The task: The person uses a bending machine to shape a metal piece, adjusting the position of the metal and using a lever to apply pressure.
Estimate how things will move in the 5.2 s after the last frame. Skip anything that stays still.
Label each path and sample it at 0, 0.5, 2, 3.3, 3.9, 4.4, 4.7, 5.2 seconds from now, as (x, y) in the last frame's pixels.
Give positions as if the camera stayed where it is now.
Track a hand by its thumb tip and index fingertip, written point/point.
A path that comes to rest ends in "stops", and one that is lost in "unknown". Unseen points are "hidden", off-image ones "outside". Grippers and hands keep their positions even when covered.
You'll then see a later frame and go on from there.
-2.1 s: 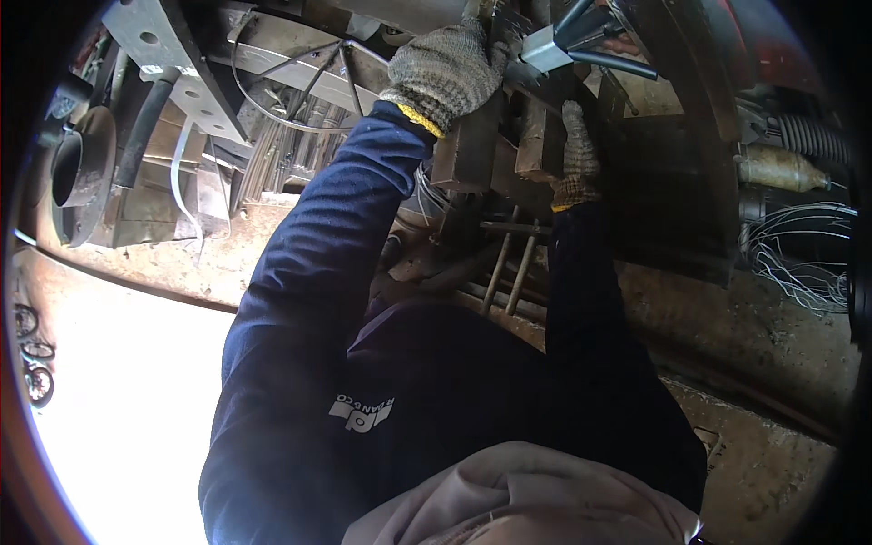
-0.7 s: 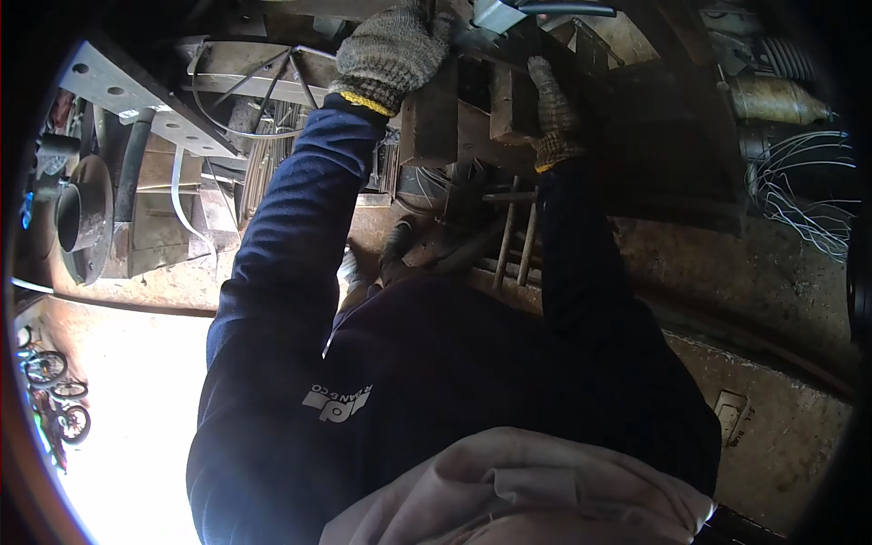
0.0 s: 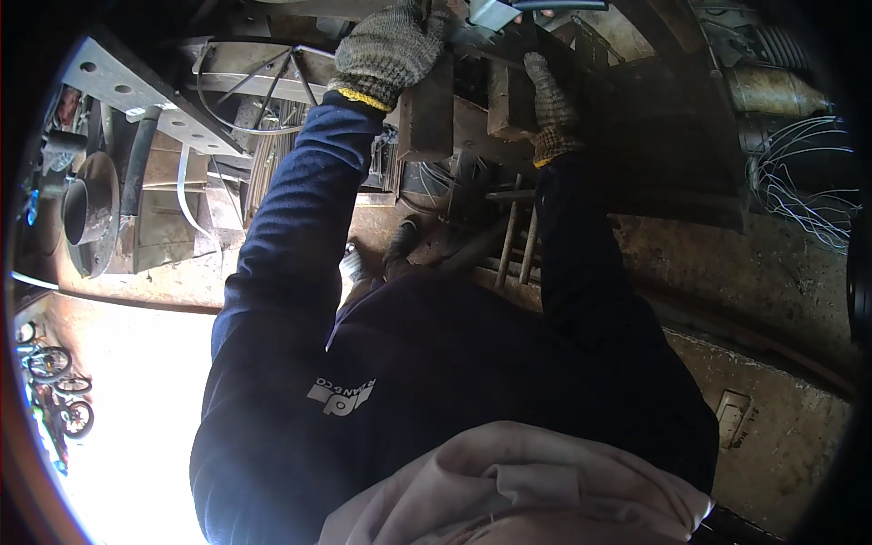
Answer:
left hand: (443, 19)/(417, 4) (441, 18)/(415, 4) (441, 15)/(416, 1) (421, 18)/(392, 6) (329, 37)/(298, 16) (323, 68)/(312, 51) (316, 58)/(302, 45) (314, 55)/(297, 42)
right hand: (531, 71)/(528, 63) (526, 67)/(523, 58) (524, 63)/(521, 55) (500, 56)/(493, 47) (515, 68)/(524, 51) (563, 131)/(599, 110) (561, 129)/(595, 106) (555, 130)/(588, 109)

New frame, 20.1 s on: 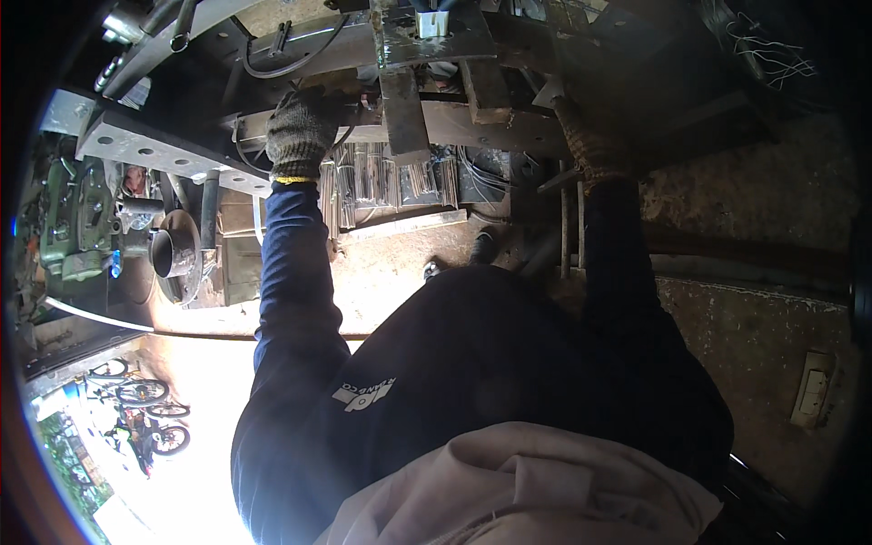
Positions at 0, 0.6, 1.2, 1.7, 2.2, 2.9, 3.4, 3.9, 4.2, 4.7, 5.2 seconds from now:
left hand: (334, 96)/(326, 92) (334, 97)/(330, 93) (337, 96)/(324, 89) (328, 104)/(319, 96) (357, 98)/(342, 92) (340, 100)/(337, 92) stops
right hand: (556, 99)/(572, 72) (555, 99)/(573, 71) (558, 100)/(572, 73) (539, 99)/(546, 67) (534, 94)/(541, 63) (555, 96)/(570, 69) (551, 102)/(573, 74) stops

